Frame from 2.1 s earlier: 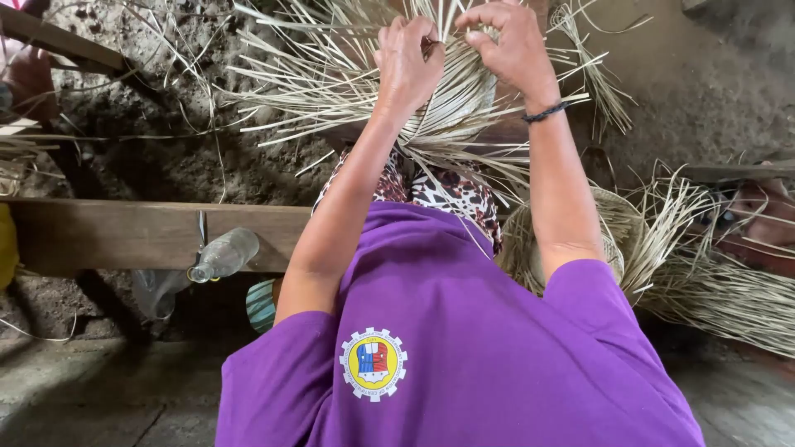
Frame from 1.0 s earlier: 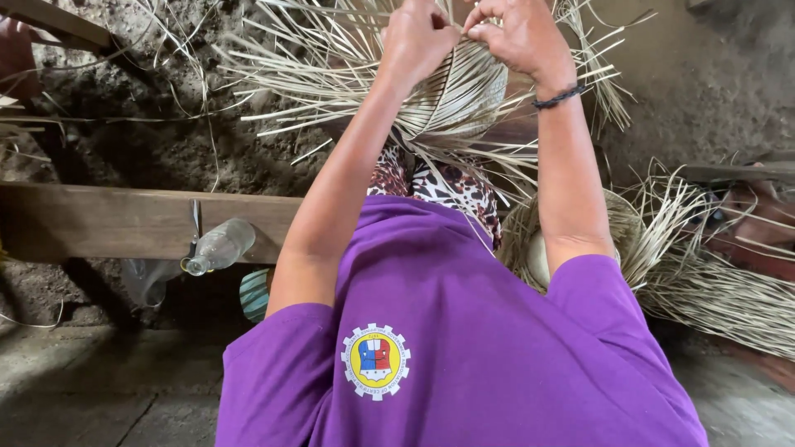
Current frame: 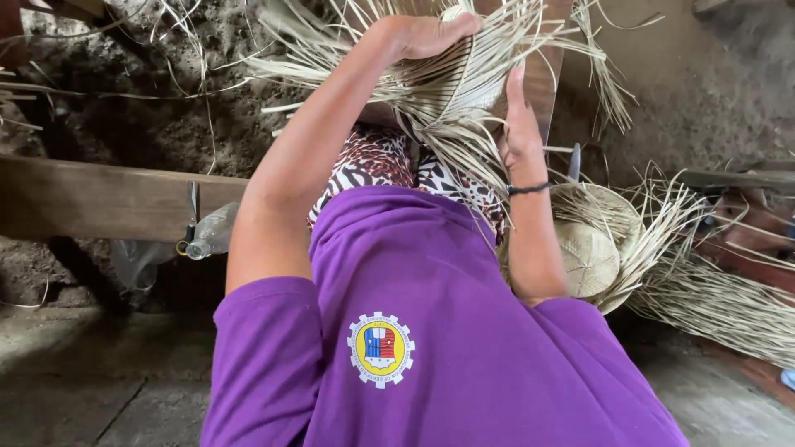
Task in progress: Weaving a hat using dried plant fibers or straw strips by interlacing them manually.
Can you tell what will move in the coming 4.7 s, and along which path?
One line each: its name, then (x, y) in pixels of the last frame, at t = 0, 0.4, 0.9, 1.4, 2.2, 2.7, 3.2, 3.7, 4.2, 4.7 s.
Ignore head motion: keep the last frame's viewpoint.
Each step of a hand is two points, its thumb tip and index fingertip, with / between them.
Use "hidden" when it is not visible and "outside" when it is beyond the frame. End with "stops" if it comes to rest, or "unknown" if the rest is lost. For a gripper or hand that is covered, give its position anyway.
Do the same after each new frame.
partly woven straw hat with loose strands: (453, 68) (469, 65) (474, 60) (482, 38) (468, 52) (492, 50) (480, 51) stops
left hand: (485, 13)/(462, 26) (472, 51)/(442, 21) (453, 88)/(456, 20) (457, 92)/(440, 53) (459, 90)/(442, 47) (455, 91)/(456, 86) (452, 89)/(457, 83) (463, 88)/(464, 77) (466, 82)/(462, 77) (456, 76)/(460, 70)
right hand: (517, 66)/(511, 72) (506, 94)/(489, 96) (482, 123)/(500, 80) (461, 88)/(488, 89) outside (491, 54)/(486, 58) (483, 70)/(465, 70) (485, 58)/(491, 61) (496, 63)/(499, 71) (486, 46)/(492, 23)

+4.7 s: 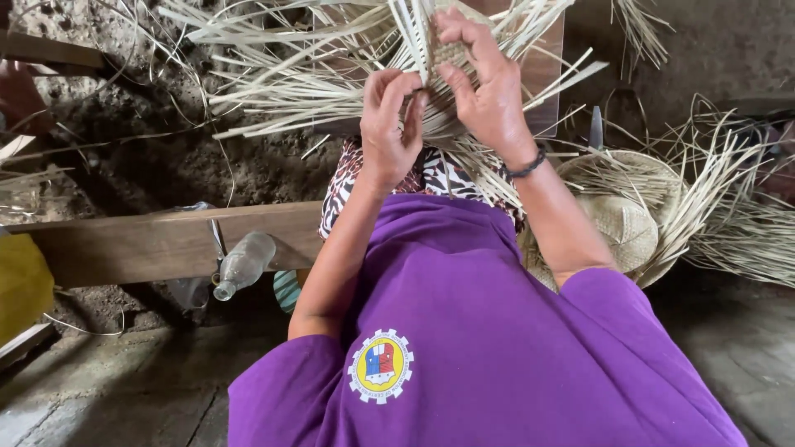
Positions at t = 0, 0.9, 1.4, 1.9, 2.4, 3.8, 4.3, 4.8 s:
left hand: (419, 93)/(421, 87) (421, 88)/(423, 81) (417, 88)/(421, 72) (416, 83)/(422, 83) (420, 84)/(417, 82) (426, 72)/(423, 65) (417, 69)/(415, 66) (419, 68)/(414, 65)
right hand: (440, 61)/(441, 38) (445, 75)/(443, 77) (452, 79)/(439, 60) (451, 61)/(429, 60) (432, 77)/(417, 68) (428, 55)/(428, 54) (448, 54)/(452, 53) (447, 43)/(417, 60)

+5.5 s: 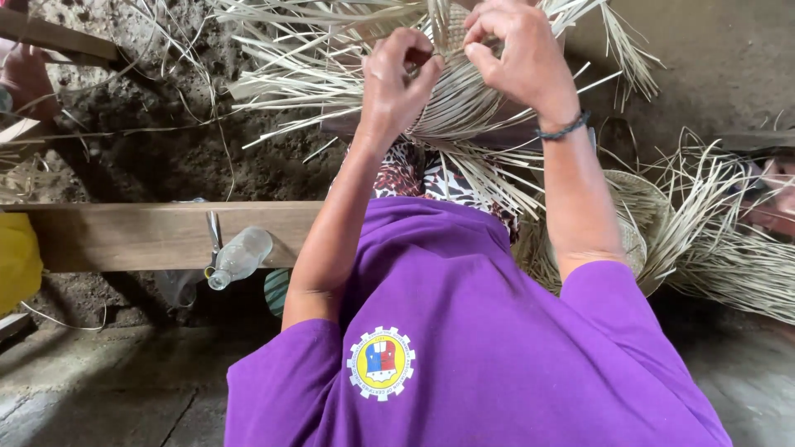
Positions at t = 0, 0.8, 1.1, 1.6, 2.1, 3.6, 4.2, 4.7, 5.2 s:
partly woven straw hat with loose strands: (445, 65) (449, 66) (450, 67) stops
left hand: (435, 60)/(431, 56) (438, 58)/(436, 57) (447, 54)/(444, 55) (436, 56)/(432, 41) (438, 56)/(437, 56) (438, 50)/(437, 40) (446, 42)/(446, 40) (438, 38)/(432, 40) (440, 39)/(441, 41)
right hand: (474, 47)/(468, 50) (454, 50)/(436, 35) (452, 48)/(457, 44) (482, 23)/(478, 24) (483, 26)/(476, 8) (474, 34)/(470, 37) (454, 33)/(454, 27) (484, 21)/(480, 27) (461, 26)/(450, 24)

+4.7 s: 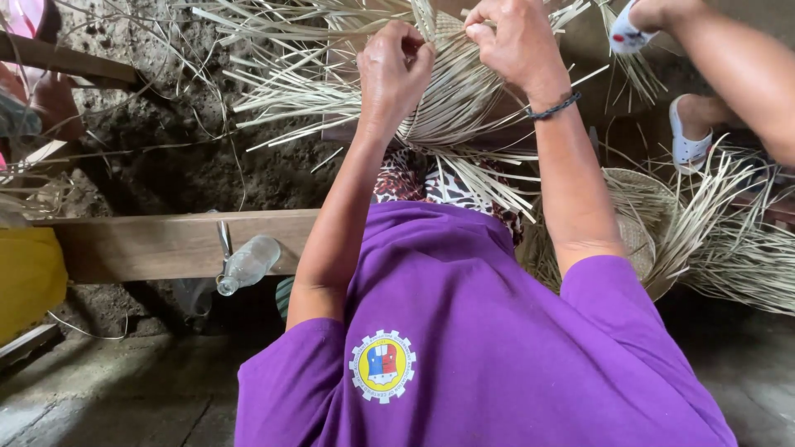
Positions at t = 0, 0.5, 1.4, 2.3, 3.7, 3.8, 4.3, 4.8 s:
left hand: (426, 46)/(421, 48) (428, 46)/(429, 49) (426, 45)/(429, 47) (429, 43)/(433, 40) (430, 34)/(429, 37) (428, 34)/(429, 34) (429, 30)/(428, 35) (422, 30)/(427, 43)
right hand: (470, 27)/(467, 34) (446, 33)/(434, 31) (452, 34)/(447, 36) (449, 25)/(428, 21) (453, 23)/(442, 26) (453, 25)/(448, 30) (449, 19)/(437, 22) (448, 25)/(440, 31)

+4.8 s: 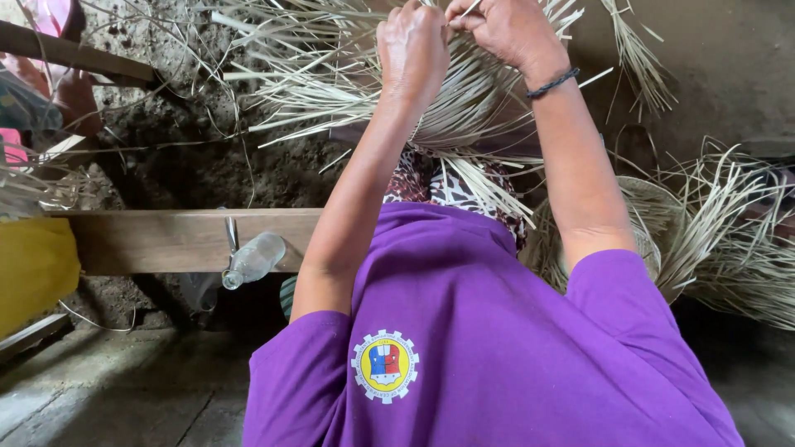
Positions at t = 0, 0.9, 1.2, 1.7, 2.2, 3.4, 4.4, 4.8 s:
left hand: (432, 30)/(436, 43) (442, 24)/(441, 31) (440, 27)/(441, 26) (437, 27)/(442, 25) (443, 23)/(441, 27) (449, 19)/(443, 13) (441, 16)/(423, 25) (449, 10)/(437, 17)
right hand: (458, 25)/(451, 31) (456, 3)/(445, 3) (455, 14)/(443, 13) (456, 17)/(445, 14) (458, 13)/(436, 12) (449, 15)/(436, 11) (444, 6)/(442, 6) unknown

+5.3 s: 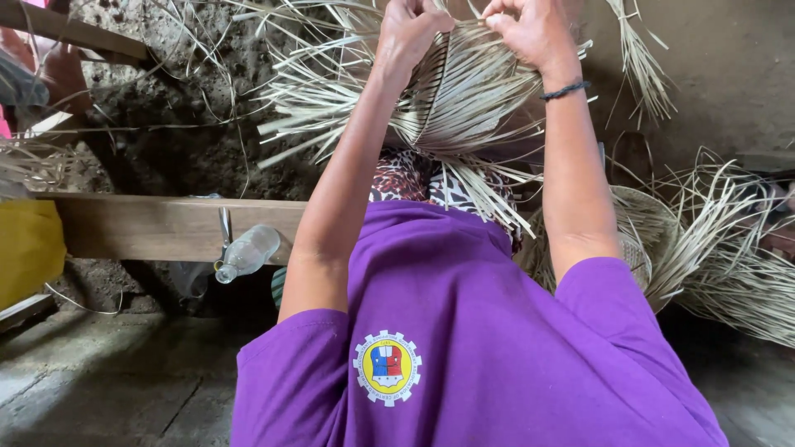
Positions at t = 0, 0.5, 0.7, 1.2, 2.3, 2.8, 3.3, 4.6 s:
partly woven straw hat with loose strands: (452, 71) (446, 72) (444, 81) (459, 86) (445, 92) (432, 92) (435, 101) (436, 94)
left hand: (448, 23)/(427, 28) (459, 11)/outside (457, 28)/(439, 20) (448, 81)/(403, 89) (432, 124)/(435, 62) (430, 121)/(408, 83) (430, 127)/(422, 107) (431, 122)/(426, 114)
right hand: (491, 21)/(486, 25) (517, 86)/(539, 122) (500, 96)/(498, 144) (472, 143)/(493, 102) (488, 91)/(484, 93) (406, 99)/(467, 56) unknown

